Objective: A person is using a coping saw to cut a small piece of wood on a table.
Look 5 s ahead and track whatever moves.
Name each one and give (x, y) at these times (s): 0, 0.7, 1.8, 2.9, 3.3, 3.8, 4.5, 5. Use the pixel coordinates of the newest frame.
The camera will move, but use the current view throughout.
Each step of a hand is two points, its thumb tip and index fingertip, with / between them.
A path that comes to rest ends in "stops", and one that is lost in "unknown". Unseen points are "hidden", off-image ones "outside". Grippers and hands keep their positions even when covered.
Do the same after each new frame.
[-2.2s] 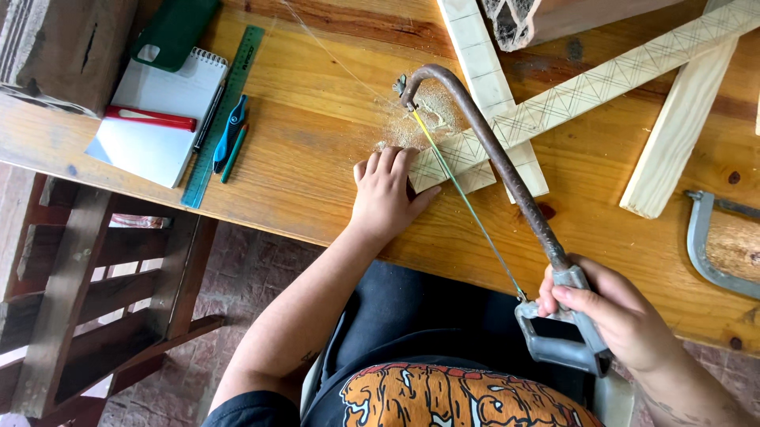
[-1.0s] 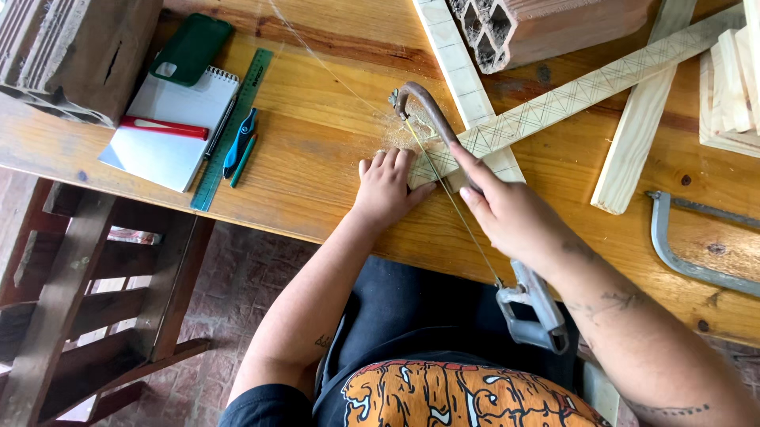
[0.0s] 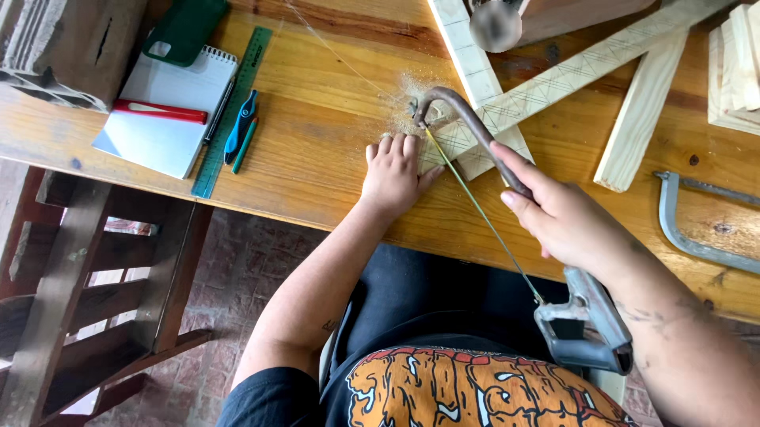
hacksaw with rusty frame and grey handle: (517, 219) (515, 227) (508, 218) (500, 212) (477, 182) (484, 187) (449, 145) (455, 151)
long wooden strip with crisscross pencil marks: (570, 77) (569, 71) (594, 67) (583, 62) (572, 66) (583, 69) (582, 69) (581, 63)
left hand: (443, 169)/(414, 147) (438, 168)/(412, 140) (468, 129)/(470, 117) (422, 155)/(395, 130) (426, 161)/(399, 132) (430, 159)/(404, 128) (423, 151)/(398, 119) (422, 154)/(399, 123)
right hand: (507, 201)/(491, 148) (504, 210)/(488, 160) (562, 345)/(542, 309) (551, 316)/(549, 337) (526, 281)/(524, 299) (527, 295)/(529, 315) (476, 229)/(481, 257) (490, 248)/(490, 260)

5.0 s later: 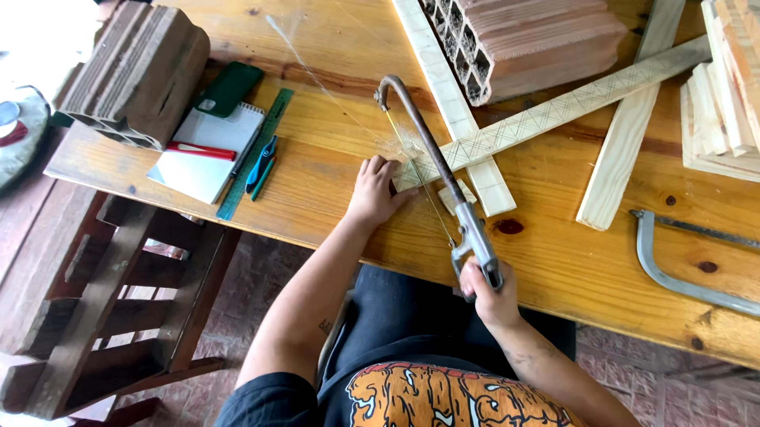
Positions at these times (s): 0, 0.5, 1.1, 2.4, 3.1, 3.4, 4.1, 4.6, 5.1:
hacksaw with rusty frame and grey handle: (437, 184) (463, 222) (443, 201) (456, 192) (454, 218) (446, 194) (444, 189) (445, 205) (425, 146)
left hand: (417, 190)/(399, 163) (410, 173)/(393, 149) (405, 159)/(388, 133) (413, 162)/(395, 137) (408, 161)/(393, 134) (410, 159)/(392, 133) (410, 159)/(394, 134) (410, 159)/(393, 135) (414, 164)/(395, 139)
right hand: (468, 269)/(468, 281) (495, 312)/(499, 336) (468, 289)/(465, 306) (481, 283)/(488, 296) (477, 309)/(481, 330) (470, 289)/(473, 296) (462, 281)/(465, 300) (462, 298)/(463, 316) (444, 226)/(449, 245)

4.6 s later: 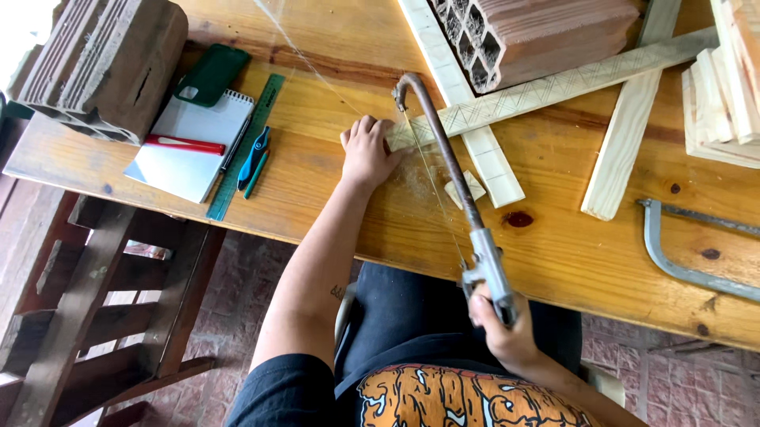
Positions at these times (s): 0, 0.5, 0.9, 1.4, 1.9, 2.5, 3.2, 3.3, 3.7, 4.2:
hacksaw with rusty frame and grey handle: (457, 199) (435, 136) (471, 209) (445, 155) (459, 188) (480, 194) (544, 87) (545, 65) (569, 43) (557, 111)
left hand: (412, 148)/(393, 123) (416, 154)/(395, 127) (412, 154)/(393, 126) (409, 154)/(391, 126) (409, 152)/(391, 124) (410, 151)/(389, 124) (409, 153)/(390, 120) (409, 155)/(392, 122) (419, 163)/(399, 123) (410, 159)/(406, 159)
right hand: (478, 297)/(481, 317) (457, 222)/(462, 242) (496, 304)/(500, 331) (462, 234)/(467, 258) (483, 284)/(488, 299) (509, 284)/(512, 298) (615, 43)/(560, 89) outside/(563, 45) outside/(639, 16) (650, 100)/(661, 101)

